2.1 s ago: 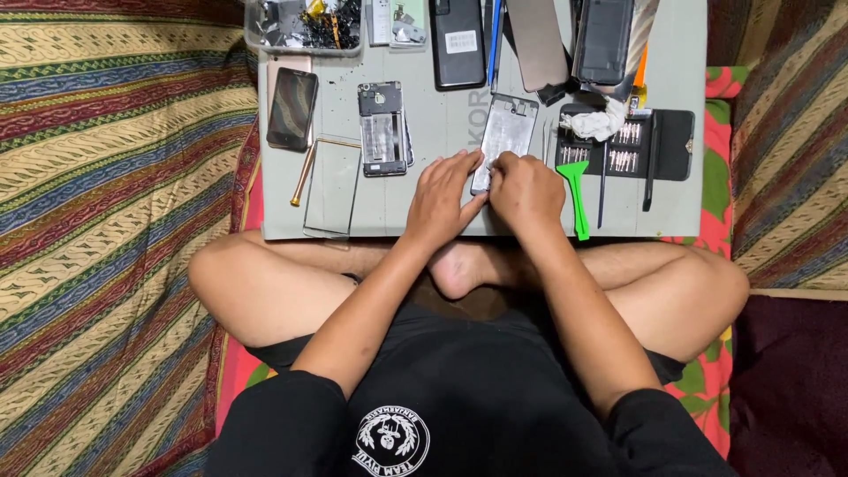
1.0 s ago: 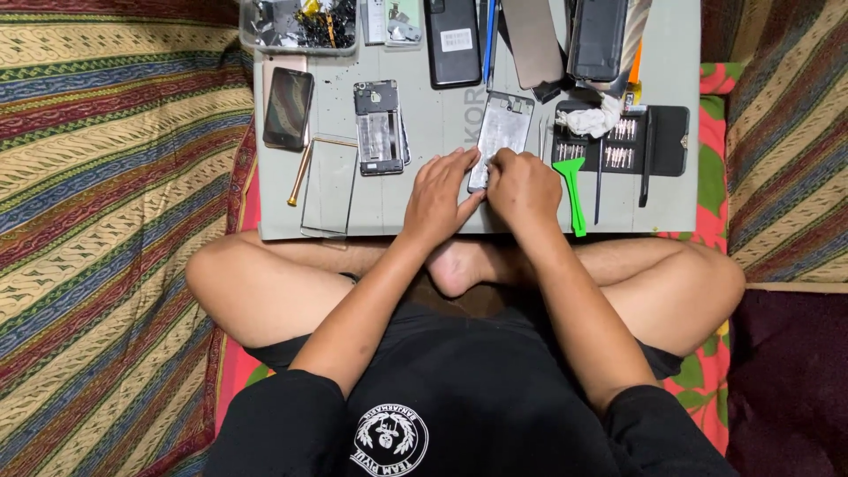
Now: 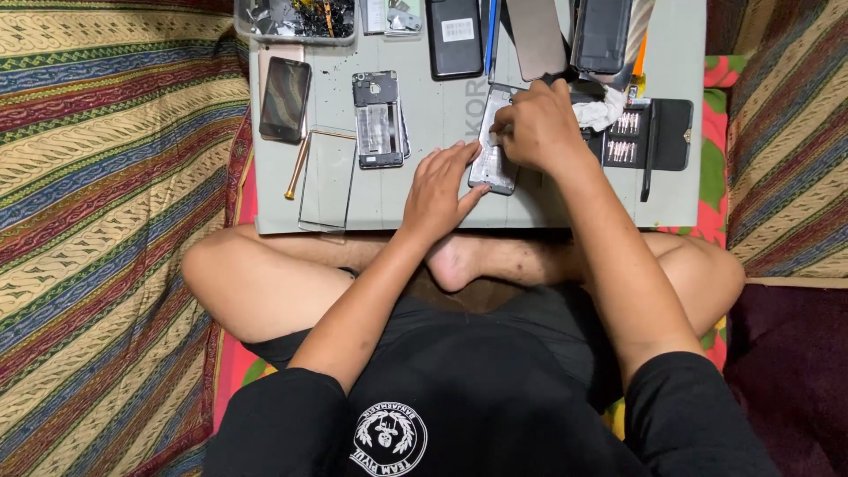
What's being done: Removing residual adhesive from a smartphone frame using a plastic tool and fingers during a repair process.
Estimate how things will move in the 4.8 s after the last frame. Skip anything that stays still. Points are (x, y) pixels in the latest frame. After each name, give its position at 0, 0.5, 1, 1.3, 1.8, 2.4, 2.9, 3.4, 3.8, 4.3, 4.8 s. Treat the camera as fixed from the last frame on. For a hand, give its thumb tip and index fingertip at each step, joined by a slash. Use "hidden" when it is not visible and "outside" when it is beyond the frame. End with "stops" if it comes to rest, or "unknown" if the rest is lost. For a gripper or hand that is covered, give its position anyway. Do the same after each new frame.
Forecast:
flat metal pry tool with label: (507, 153) (509, 153) (510, 153) (514, 163) (514, 167) (514, 168) (513, 170) (514, 171) (514, 171) (515, 171) hidden
left hand: (487, 186)/(474, 143) (486, 186)/(475, 142) (489, 188)/(477, 145) (488, 185)/(486, 149) (491, 186)/(486, 154) (488, 188)/(482, 161) (488, 186)/(488, 150) (488, 188)/(483, 160) (487, 187)/(488, 149) (490, 188)/(479, 161) (489, 188)/(478, 144)
right hand: (509, 133)/(503, 129) (504, 142)/(498, 138) (510, 150)/(511, 142) (508, 165)/(509, 153) (505, 168)/(507, 158) (503, 169)/(505, 159) (503, 168)/(506, 157) (504, 167)/(507, 157) (502, 168)/(505, 157) (507, 168)/(510, 157) (499, 175)/(499, 172)

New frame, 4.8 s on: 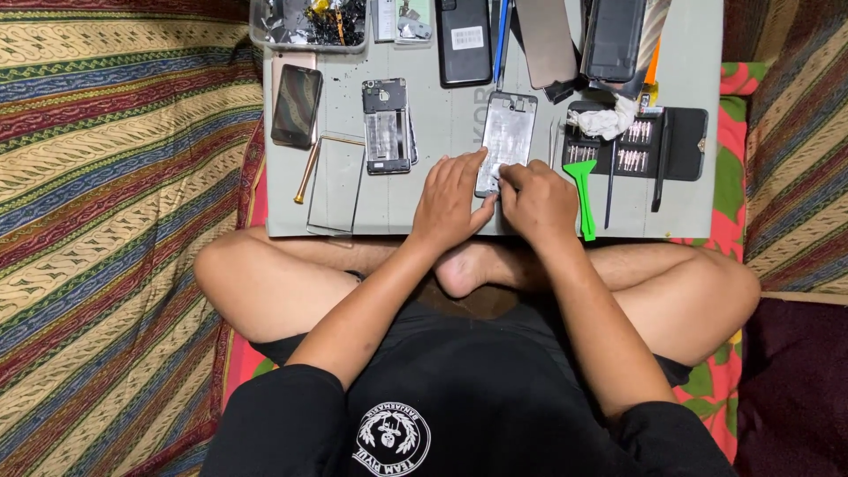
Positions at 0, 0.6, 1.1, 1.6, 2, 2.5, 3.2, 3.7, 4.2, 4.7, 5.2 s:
right hand: (505, 181)/(504, 178) (506, 179)/(500, 175) (502, 180)/(501, 173) (501, 178)/(499, 172) (501, 178)/(500, 176) (501, 179)/(498, 177) (500, 176)/(499, 173) (498, 180)/(496, 176) (497, 176)/(495, 171) (496, 175)/(494, 170) (500, 168)/(505, 153)

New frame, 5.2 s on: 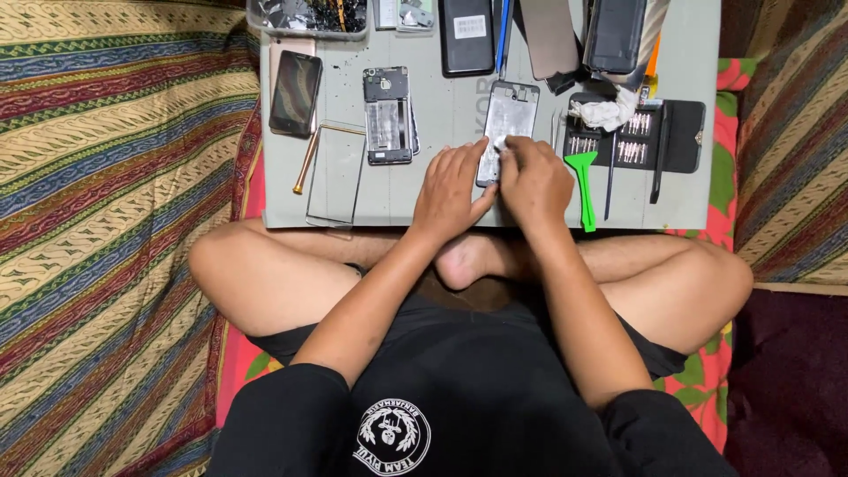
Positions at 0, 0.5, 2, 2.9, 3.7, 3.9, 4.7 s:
flat metal pry tool with label: (510, 155) (521, 168) hidden (523, 165) (521, 111) (521, 105) (513, 107)
left hand: (493, 185)/(484, 138) (490, 172)/(489, 154) (494, 180)/(480, 130) (500, 183)/(490, 175) (490, 177)/(480, 143) stops
right hand: (505, 158)/(509, 143) (506, 169)/(512, 153) (509, 152)/(504, 155) (523, 180)/(511, 157) (509, 120)/(510, 123) (506, 121)/(509, 120) (502, 126)/(514, 130)

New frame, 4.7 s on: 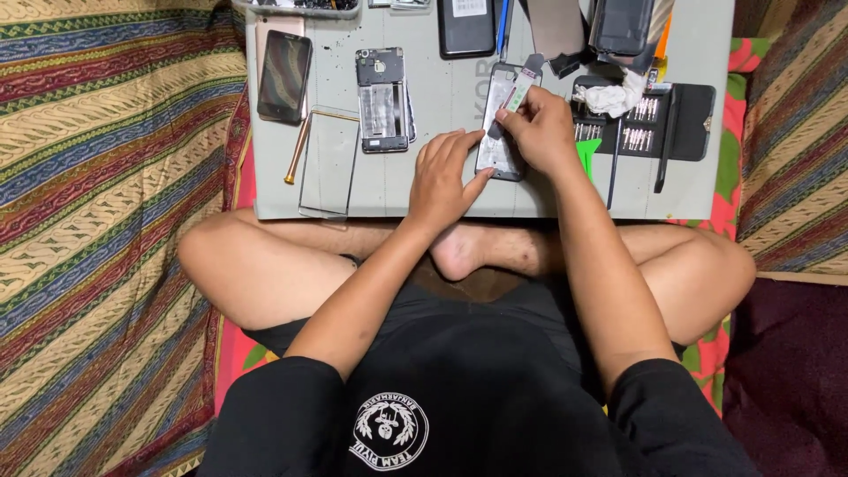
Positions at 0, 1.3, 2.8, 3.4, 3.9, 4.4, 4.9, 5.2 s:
flat metal pry tool with label: (517, 95) (519, 98) (524, 95) (521, 96) (535, 86) (536, 87) stops
left hand: (489, 171)/(479, 133) (492, 169)/(480, 133) (494, 170)/(483, 135) (495, 169)/(484, 134) (490, 170)/(495, 130) (493, 170)/(490, 150) (492, 169)/(487, 152) (496, 167)/(490, 131)
right hand: (505, 116)/(517, 120) (506, 115)/(511, 119) (510, 111)/(513, 114) (509, 114)/(510, 116) (521, 100)/(516, 97) (523, 100)/(519, 101) (523, 101)/(518, 102) (517, 104)/(515, 100)

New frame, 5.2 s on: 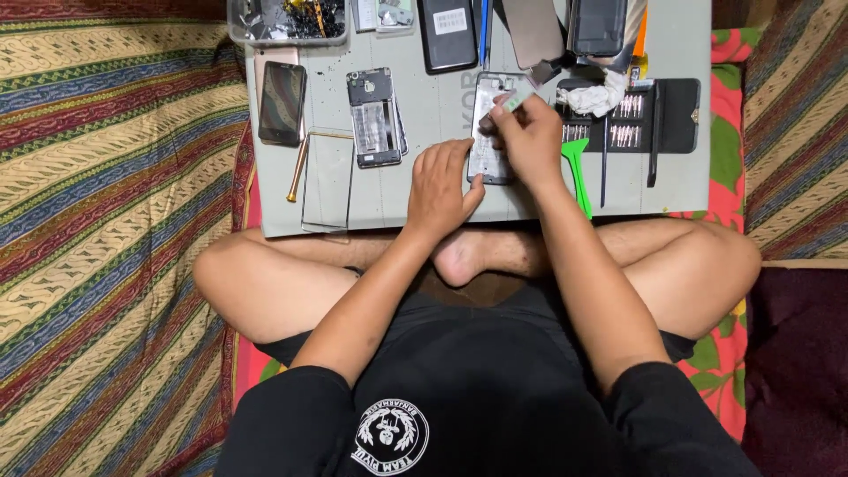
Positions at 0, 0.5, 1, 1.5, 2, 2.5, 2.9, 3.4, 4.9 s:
flat metal pry tool with label: (515, 98) (524, 157) (493, 186) (496, 187) (496, 186) (493, 188) (491, 186) (489, 188) (490, 179)
right hand: (494, 112)/(493, 108) (509, 148)/(506, 140) (476, 177)/(480, 170) (482, 175)/(478, 170) (485, 174)/(479, 171) (480, 172)/(479, 165) (479, 171)/(475, 164) (478, 170)/(474, 164) (479, 171)/(474, 151)

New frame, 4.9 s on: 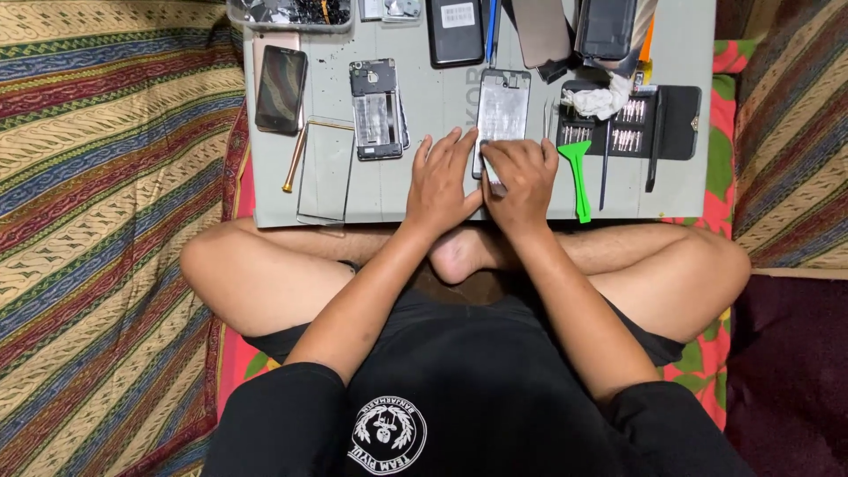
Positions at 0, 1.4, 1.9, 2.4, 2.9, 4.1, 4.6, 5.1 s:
flat metal pry tool with label: (494, 175) (545, 172) (559, 156) (529, 155) (512, 157) stops
left hand: (485, 179)/(474, 130) (502, 185)/(498, 156) (473, 138)/(476, 144) (463, 158)/(470, 139) (467, 164)/(476, 141) (458, 167)/(476, 146) (457, 167)/(475, 146) (464, 176)/(477, 145)
right hand: (483, 166)/(480, 146) (523, 171)/(521, 167) (546, 145)/(540, 143) (504, 159)/(506, 145) (493, 164)/(490, 156) stops

